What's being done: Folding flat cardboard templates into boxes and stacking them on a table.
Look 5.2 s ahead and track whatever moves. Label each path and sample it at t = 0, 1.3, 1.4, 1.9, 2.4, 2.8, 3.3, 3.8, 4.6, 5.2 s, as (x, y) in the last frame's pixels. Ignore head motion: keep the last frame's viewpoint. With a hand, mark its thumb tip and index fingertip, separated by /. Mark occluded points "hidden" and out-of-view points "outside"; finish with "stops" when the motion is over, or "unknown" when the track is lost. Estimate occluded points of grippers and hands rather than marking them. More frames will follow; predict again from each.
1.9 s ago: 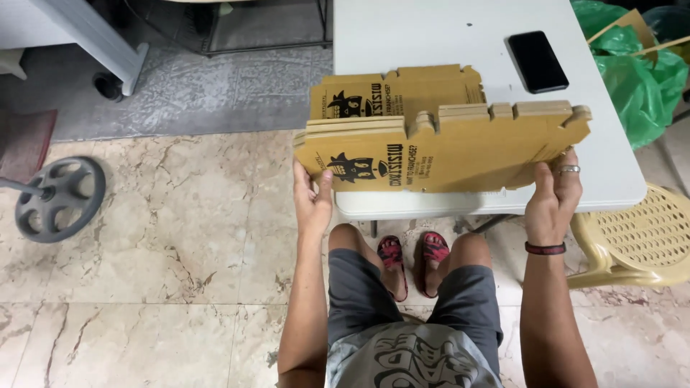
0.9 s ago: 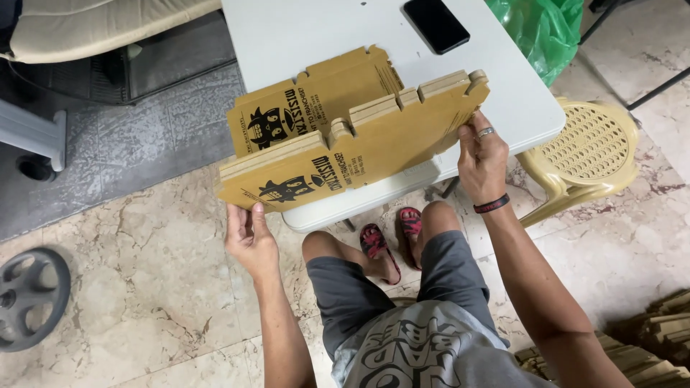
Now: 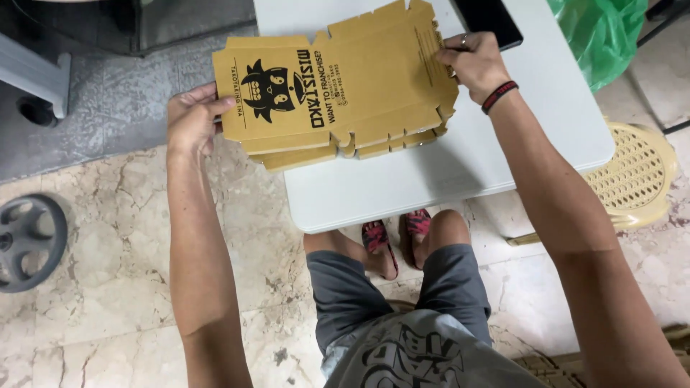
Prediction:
stack of printed cardboard box templates: (336, 86) (347, 102) (346, 100) (355, 99) (360, 98) (353, 98) (349, 102) (352, 104) (349, 101) (351, 106)
left hand: (237, 102)/(229, 83) (284, 182)/(266, 159) (282, 181)/(269, 155) (304, 66)/(282, 51) (320, 50)/(287, 70) (290, 46)/(255, 37) (255, 146)/(246, 152) (280, 184)/(251, 161) (287, 182)/(266, 159) (285, 186)/(269, 164)
right hand: (438, 55)/(437, 53) (449, 137)/(459, 135) (447, 137)/(464, 140) (335, 188)/(329, 184) (314, 169)/(321, 178) (356, 174)/(366, 185) (444, 140)/(448, 134) (442, 141)/(451, 132) (448, 139)/(457, 136) (448, 147)/(460, 149)

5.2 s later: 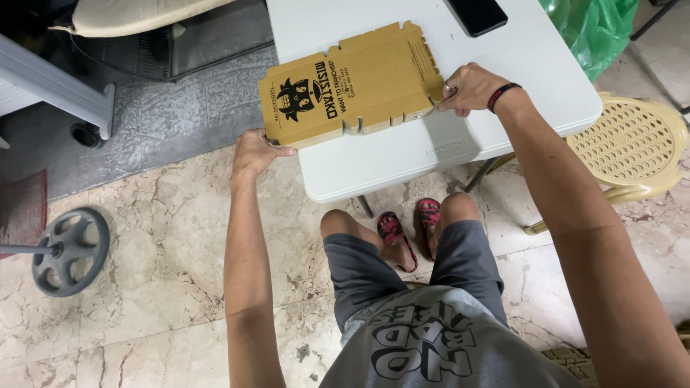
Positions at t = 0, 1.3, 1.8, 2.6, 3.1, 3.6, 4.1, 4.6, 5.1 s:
stack of printed cardboard box templates: hidden outside outside outside outside outside outside outside (632, 224)
left hand: (297, 154)/(283, 138) (393, 244)/(395, 231) outside outside outside outside outside (677, 327)/outside (488, 270)/(504, 254)
right hand: (439, 110)/(451, 111) outside outside outside outside outside outside outside (645, 300)/(640, 279)

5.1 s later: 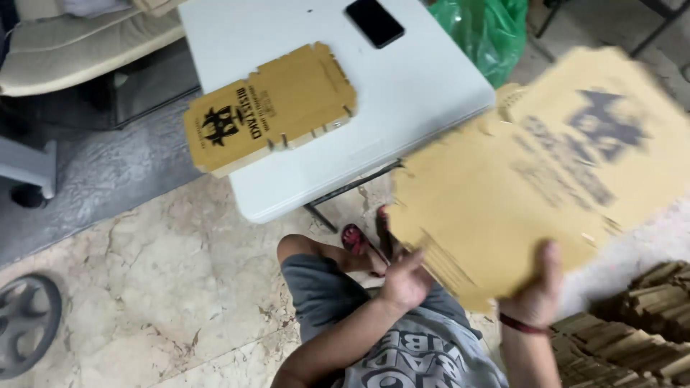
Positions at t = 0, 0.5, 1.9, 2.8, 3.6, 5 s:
stack of printed cardboard box templates: (534, 183) (399, 203) (295, 125) (300, 129) (287, 137) (345, 290)
left hand: (422, 251)/(437, 234) (339, 237)/(340, 229) (211, 168)/(186, 143) (216, 169)/(178, 140) (227, 175)/(181, 146) (286, 293)/(287, 292)
right hand: (549, 248)/(547, 232) (414, 229)/(412, 227) (380, 113)/(373, 82) (383, 95)/(374, 46) (364, 92)/(369, 65) (407, 227)/(404, 215)

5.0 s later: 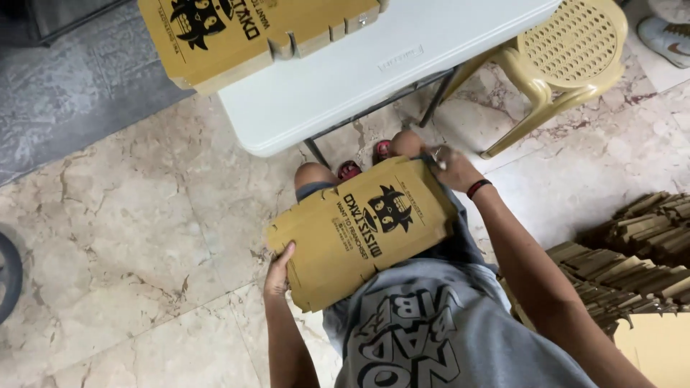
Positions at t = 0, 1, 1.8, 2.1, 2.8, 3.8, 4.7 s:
stack of printed cardboard box templates: (361, 232) (359, 238) (395, 257) (381, 246) (345, 247) (372, 254) (367, 258)
left hand: (298, 238)/(295, 237) (295, 233)/(297, 229) (311, 208)/(316, 202) (295, 204)/(288, 192) (297, 192)/(304, 219) (300, 217)/(306, 240) (345, 193)/(349, 219)
right hand: (431, 162)/(427, 148) (363, 173)/(383, 181) (443, 207)/(453, 194) (422, 202)/(439, 193) (336, 214)/(368, 205) (349, 237)/(370, 214) (346, 231)/(377, 212)

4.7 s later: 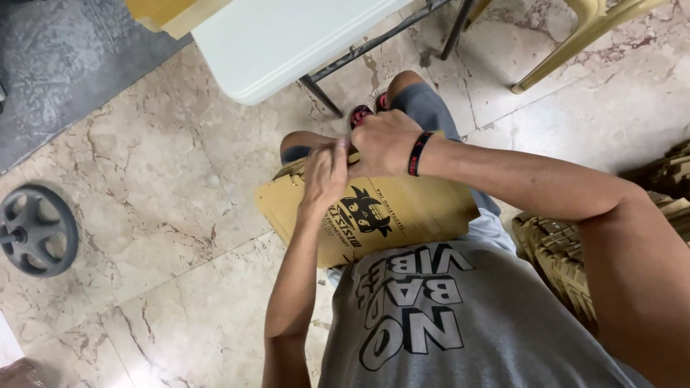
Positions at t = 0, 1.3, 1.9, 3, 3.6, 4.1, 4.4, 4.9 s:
left hand: (339, 143)/(349, 171) (313, 161)/(327, 187) (293, 181)/(313, 210) (293, 189)/(311, 218) stops
right hand: (344, 184)/(378, 162) (351, 201)/(362, 171) (426, 212)/(409, 199) (419, 215)/(395, 184) (415, 194)/(394, 171) (415, 215)/(395, 193) (417, 212)/(397, 190) (406, 194)/(386, 169)

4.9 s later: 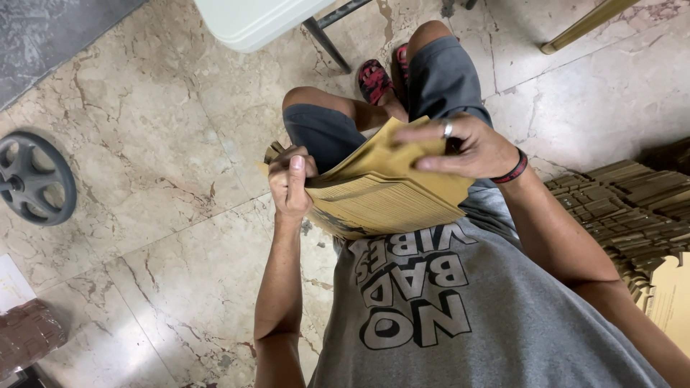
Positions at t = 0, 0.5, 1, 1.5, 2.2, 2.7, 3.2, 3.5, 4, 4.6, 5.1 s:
stack of printed cardboard box templates: (375, 185) (371, 187) (367, 188) (366, 186) (362, 186) (361, 185) (362, 186) (357, 185) (357, 187) (358, 186) (352, 187)
right hand: (418, 169)/(398, 140) (419, 203)/(398, 169) (414, 177)/(393, 157) (413, 202)/(393, 163) (407, 164)/(384, 155) (406, 198)/(386, 152) (401, 175)/(390, 153) (401, 171)/(374, 160) (398, 198)/(378, 159) (395, 186)/(382, 164) (389, 210)/(367, 164)

